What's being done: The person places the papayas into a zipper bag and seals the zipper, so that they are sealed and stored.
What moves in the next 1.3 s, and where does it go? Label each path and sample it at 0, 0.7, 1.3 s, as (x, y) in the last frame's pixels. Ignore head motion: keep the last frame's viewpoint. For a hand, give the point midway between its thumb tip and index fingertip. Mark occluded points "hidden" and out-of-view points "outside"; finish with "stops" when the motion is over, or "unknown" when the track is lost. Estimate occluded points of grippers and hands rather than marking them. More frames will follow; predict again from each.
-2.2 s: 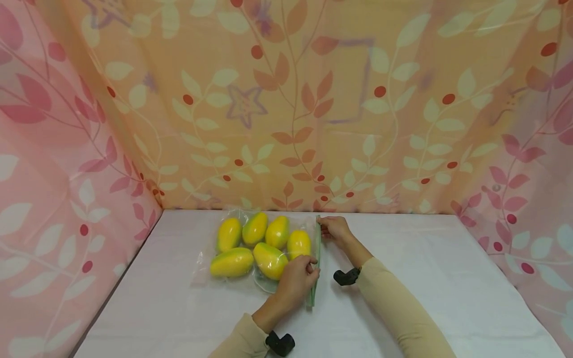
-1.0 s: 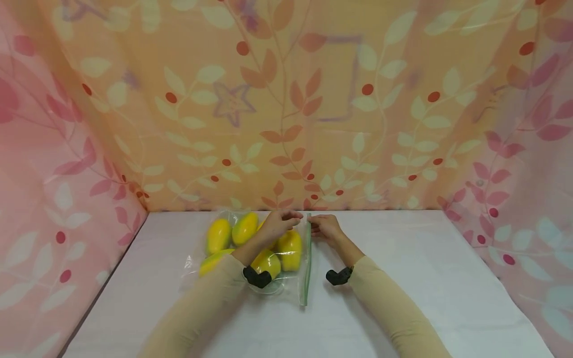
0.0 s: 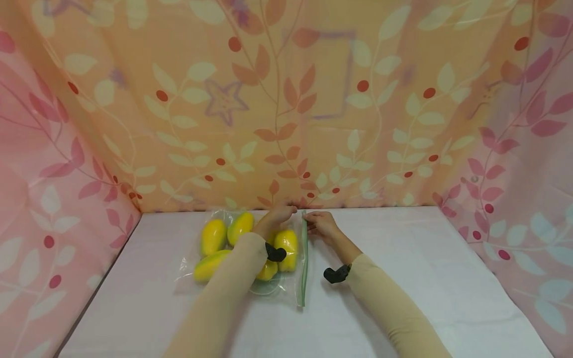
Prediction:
right hand: (302, 218) (301, 219) (304, 235)

